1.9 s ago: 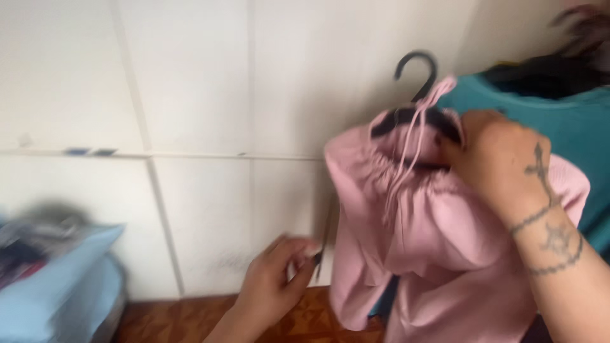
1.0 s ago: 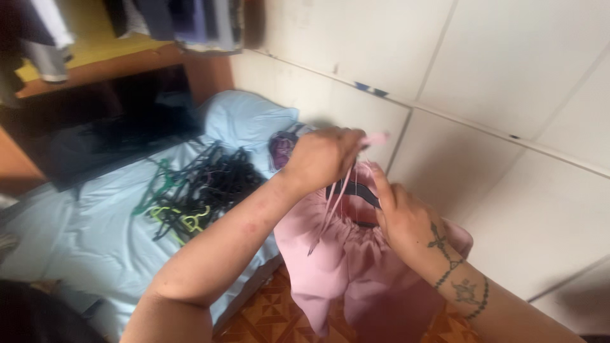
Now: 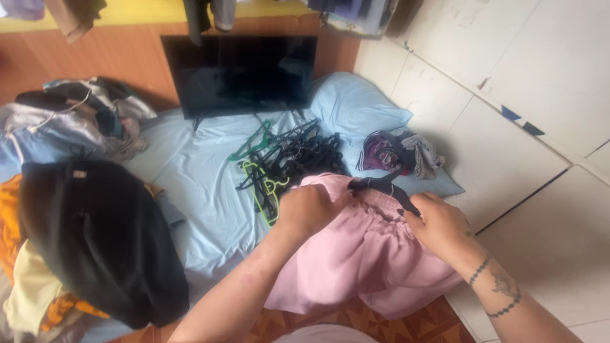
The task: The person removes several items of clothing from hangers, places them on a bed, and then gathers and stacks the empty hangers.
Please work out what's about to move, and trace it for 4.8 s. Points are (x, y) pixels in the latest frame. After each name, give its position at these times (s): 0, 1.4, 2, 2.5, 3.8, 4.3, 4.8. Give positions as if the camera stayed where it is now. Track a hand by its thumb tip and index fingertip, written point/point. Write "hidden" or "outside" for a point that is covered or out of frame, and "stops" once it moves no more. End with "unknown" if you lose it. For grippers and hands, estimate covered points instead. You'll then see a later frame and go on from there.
pink drawstring shorts: (357, 252) (336, 287) (315, 303) (118, 193) hidden hidden hidden
black plastic hanger: (383, 187) (387, 267) (437, 131) (365, 251) hidden hidden hidden
left hand: (345, 197)/(324, 202) (286, 222)/(290, 229) (307, 249)/(309, 259) outside/(1, 95) (456, 287)/(463, 286) unknown
right hand: (406, 213)/(411, 208) (419, 277)/(407, 265) (464, 143)/(441, 143) (364, 243)/(364, 242) outside unknown

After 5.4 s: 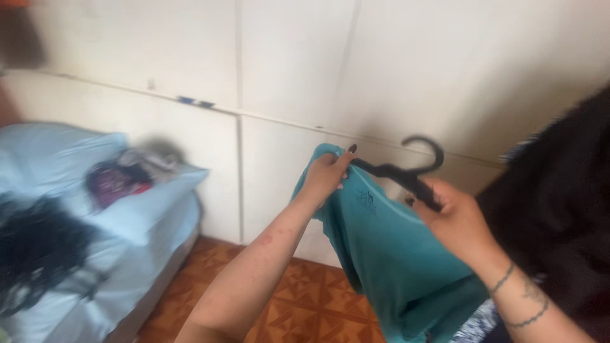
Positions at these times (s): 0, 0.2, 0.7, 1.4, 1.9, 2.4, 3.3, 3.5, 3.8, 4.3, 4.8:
teal T-shirt: (396, 257) (319, 261) (204, 290) outside outside stops
black plastic hanger: (400, 177) (318, 204) (179, 239) (110, 276) hidden hidden hidden hidden hidden hidden hidden
black shorts: (558, 219) (558, 219) (558, 219) (558, 219) (558, 219) (558, 219) outside outside outside (451, 236) (385, 233)
grey hanger: hidden hidden hidden hidden hidden outside outside outside outside (457, 164) (417, 147)
left hand: (353, 153)/(349, 171) (288, 167)/(285, 183) (122, 239)/(128, 244) unknown
right hand: (414, 204)/(410, 190) (322, 214)/(322, 216) (207, 246)/(198, 243) (114, 258)/(114, 256) (102, 193)/(118, 191) (312, 184)/(325, 165) outside outside outside (498, 189)/(491, 168) (455, 191)/(455, 175)

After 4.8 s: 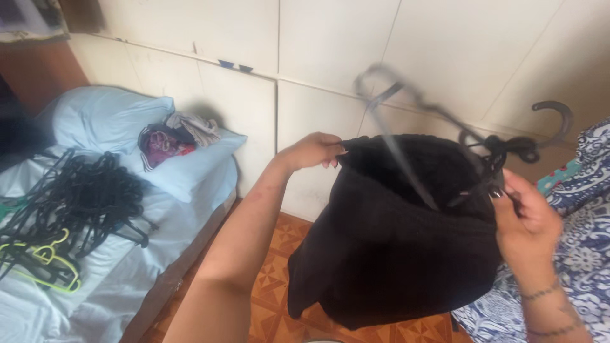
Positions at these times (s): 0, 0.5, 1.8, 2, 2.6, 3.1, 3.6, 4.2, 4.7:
black shorts: (400, 238) (282, 238) (158, 238) (182, 233) (176, 239) outside outside outside outside
grey hanger: (448, 148) (331, 135) (235, 142) (239, 120) (257, 157) (204, 144) (108, 176) (99, 204) (83, 189)
lime green hanger: (40, 263) (40, 263) (40, 263) (40, 263) (40, 263) (40, 263) (40, 263) (20, 251) (3, 243)
left hand: (345, 150)/(343, 160) (291, 183)/(294, 195) (75, 201)/(89, 200) (118, 204)/(128, 207) (82, 217)/(98, 211) outside outside (78, 267)/(72, 273) (45, 257)/(46, 259)
right hand: (486, 199)/(488, 182) (333, 165)/(335, 163) (231, 168)/(223, 167) (229, 136)/(226, 143) (252, 179)/(243, 183) (217, 157)/(216, 149) (116, 172)/(122, 176) (105, 202)/(105, 207) (92, 182)/(91, 188)

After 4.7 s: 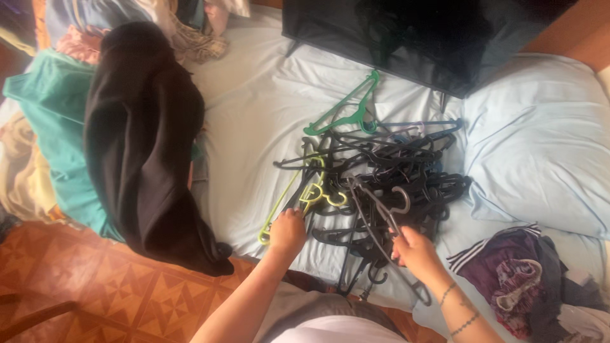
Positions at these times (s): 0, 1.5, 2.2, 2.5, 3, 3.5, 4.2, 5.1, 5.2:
lime green hanger: (297, 195) (227, 151) (325, 155) (318, 151) (322, 149) (306, 152) (365, 156) (330, 156) (324, 155)
black plastic hanger: hidden (331, 267) (321, 235) (280, 231) (283, 229) (295, 247) (311, 245) (284, 231) (288, 233)
black plastic hanger: hidden hidden hidden hidden hidden (386, 243) (334, 211) (291, 239) (295, 241)
left hand: (298, 223)/(297, 220) (203, 223)/(205, 204) (281, 215)/(281, 197) (284, 212)/(284, 195) (284, 204)/(289, 190) (275, 201)/(278, 188) (315, 202)/(318, 189) (286, 209)/(289, 195) (284, 207)/(288, 194)
right hand: (397, 238)/(390, 232) (356, 265)/(354, 270) (337, 235)/(345, 237) (293, 231)/(297, 230) (317, 233)/(306, 218) (396, 268)/(399, 276) (347, 219)/(348, 215) (398, 275)/(397, 280) (405, 272)/(403, 274)

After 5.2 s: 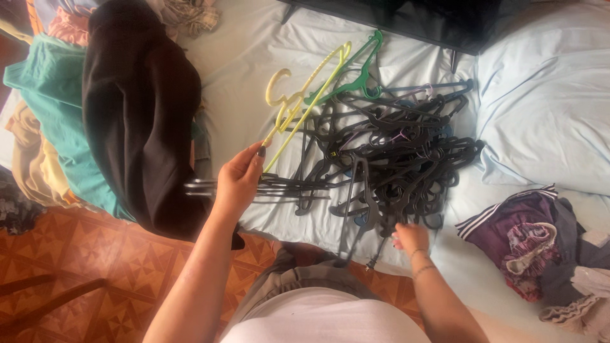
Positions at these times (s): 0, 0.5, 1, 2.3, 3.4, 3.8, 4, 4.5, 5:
lime green hanger: (300, 105) (339, 103) (360, 102) (330, 108) (309, 117) (313, 107) (324, 103) (335, 119) (298, 116)
black plastic hanger: (267, 184) (287, 182) (296, 182) (287, 190) (279, 195) (298, 200) (287, 192) (295, 198) (277, 190)
black plastic hanger: (274, 191) (294, 186) (302, 189) (292, 196) (281, 202) (301, 207) (290, 199) (296, 205) (279, 197)
black plastic hanger: (379, 210) (372, 143) (332, 155) hidden hidden hidden hidden hidden hidden
black plastic hanger: hidden hidden hidden (420, 155) (304, 171) (303, 161) (303, 154) hidden hidden
black plastic hanger: hidden hidden hidden hidden (416, 184) (464, 161) (441, 140) (318, 131) (325, 169)
left hand: (261, 159)/(266, 146) (291, 150)/(293, 137) (305, 150)/(307, 139) (283, 155)/(286, 143) (268, 169)/(271, 158) (267, 156)/(271, 144) (273, 148)/(279, 138) (287, 158)/(292, 148) (264, 169)/(266, 158)
right hand: (397, 225)/(395, 227) (371, 148)/(371, 141) (315, 161)/(313, 157) (429, 173)/(436, 177) (415, 189)/(414, 195) (464, 173)/(465, 180) (457, 153)/(468, 158) (324, 134)/(336, 125) (396, 176)/(396, 179)

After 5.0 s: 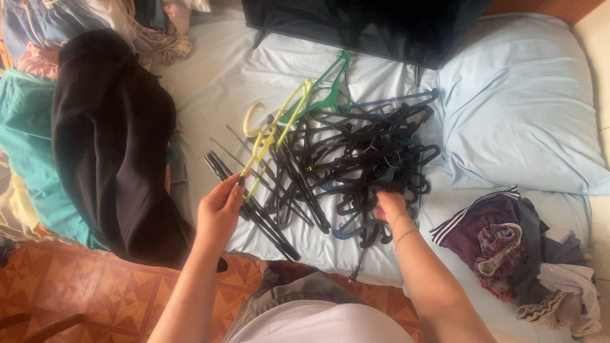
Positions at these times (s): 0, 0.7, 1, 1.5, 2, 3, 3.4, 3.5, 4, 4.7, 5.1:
lime green hanger: (274, 135) (307, 136) (314, 138) (291, 130) (282, 125) (304, 139) (289, 144) (291, 148) (305, 136) (284, 126) (272, 137)
black plastic hanger: (255, 208) (295, 224) (291, 206) (274, 216) (253, 201) (281, 198) (296, 215) (297, 214) (281, 189) hidden hidden
black plastic hanger: (257, 214) (297, 231) (293, 212) (276, 223) (256, 208) (285, 205) hidden hidden hidden hidden hidden
black plastic hanger: (303, 186) (321, 184) (324, 189) (293, 180) (285, 185) (315, 180) hidden hidden hidden hidden hidden
black plastic hanger: (381, 186) (394, 204) (390, 200) (404, 190) (382, 176) (325, 170) (311, 170) (315, 173) (323, 169) hidden hidden
blue plastic hanger: hidden hidden hidden hidden hidden (402, 196) (400, 191) (399, 192) (411, 209) (412, 178) (344, 170)
left hand: (242, 188)/(245, 177) (270, 192)/(274, 179) (273, 193)/(276, 181) (251, 183)/(255, 171) (239, 177)/(245, 165) (266, 195)/(273, 182) (253, 197)/(257, 184) (253, 199)/(257, 188) (262, 182)/(267, 173) (238, 164)/(245, 155) (222, 179)/(234, 170)
right hand: (378, 191)/(379, 194) (390, 218)/(389, 223) (379, 208)/(388, 223) (426, 205)/(419, 214) (403, 167)/(416, 181) (413, 213)/(410, 222) (382, 194)/(388, 209) (380, 194)/(390, 208) (411, 212)/(417, 212) (432, 207)/(443, 203) (350, 185)/(353, 174)

